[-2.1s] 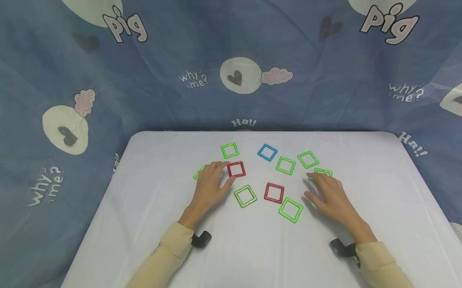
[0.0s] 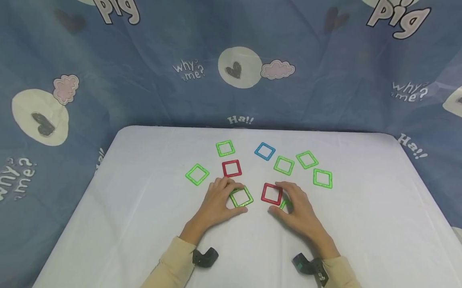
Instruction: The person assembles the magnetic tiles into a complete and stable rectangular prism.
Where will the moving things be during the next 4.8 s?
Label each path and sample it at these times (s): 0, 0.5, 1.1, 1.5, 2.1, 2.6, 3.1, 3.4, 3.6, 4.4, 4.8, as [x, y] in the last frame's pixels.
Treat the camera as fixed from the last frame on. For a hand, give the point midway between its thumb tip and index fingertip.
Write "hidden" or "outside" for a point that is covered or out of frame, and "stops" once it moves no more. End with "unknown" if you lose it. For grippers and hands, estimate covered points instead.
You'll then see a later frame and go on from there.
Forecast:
green square magnetic tile: [241, 197] [243, 196] [243, 193] [244, 192] [251, 190] stops
left hand: [239, 197] [238, 195] [237, 197] [238, 195] [245, 193] [248, 193] [248, 194] [248, 194] [248, 194] [242, 184] [215, 171]

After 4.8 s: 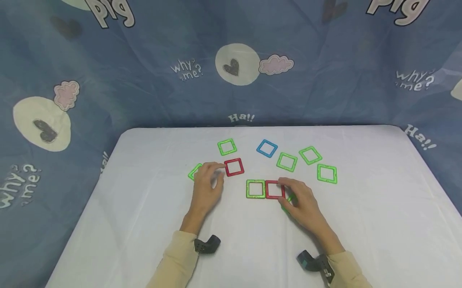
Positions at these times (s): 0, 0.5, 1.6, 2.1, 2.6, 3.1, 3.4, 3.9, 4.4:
left hand: [217, 170] [200, 166] [199, 167] [202, 169] stops

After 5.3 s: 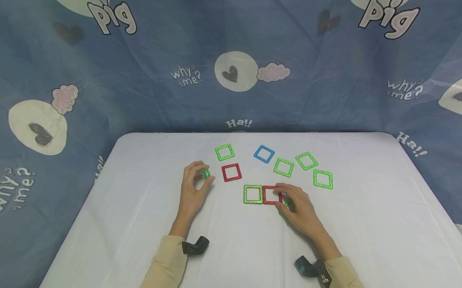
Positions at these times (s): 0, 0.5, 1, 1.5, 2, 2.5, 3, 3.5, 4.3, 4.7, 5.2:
green square magnetic tile: [204, 172] [209, 170] [214, 174] [218, 175] [226, 180] [230, 181] [235, 183] [236, 185] [237, 185] [239, 186] [241, 187]
left hand: [205, 172] [208, 173] [211, 174] [214, 177] [224, 182] [227, 184] [232, 188] [234, 188] [235, 189] stops

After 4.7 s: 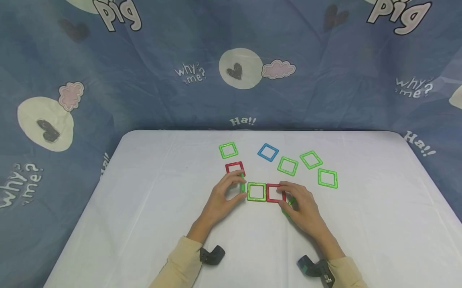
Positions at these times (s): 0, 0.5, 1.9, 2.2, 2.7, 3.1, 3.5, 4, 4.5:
green square magnetic tile: [294, 211] [294, 211] [294, 211] [294, 211] [294, 211] [294, 212] [295, 211] [296, 208] [294, 200]
right hand: [271, 195] [271, 196] [272, 195] [277, 192] [284, 198] [284, 201] [286, 199] [289, 195] [293, 193]

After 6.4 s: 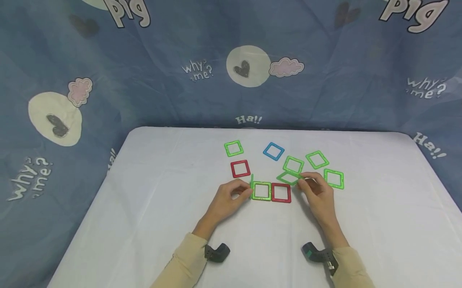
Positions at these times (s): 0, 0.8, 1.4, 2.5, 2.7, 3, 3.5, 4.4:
green square magnetic tile: [288, 178] [281, 176] [277, 175] [269, 174] [266, 175] [264, 176] stops
right hand: [292, 178] [283, 175] [279, 174] [271, 172] [269, 173] [265, 174] stops

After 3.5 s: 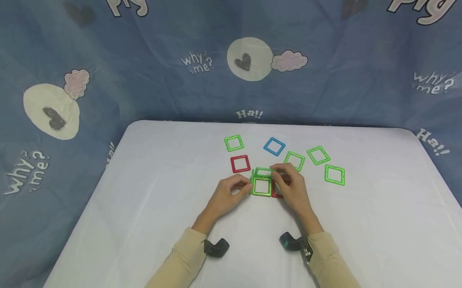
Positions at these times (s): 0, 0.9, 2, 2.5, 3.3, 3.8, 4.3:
right hand: [265, 171] [264, 172] [267, 171] [282, 167] [306, 162] [318, 163] [328, 164]

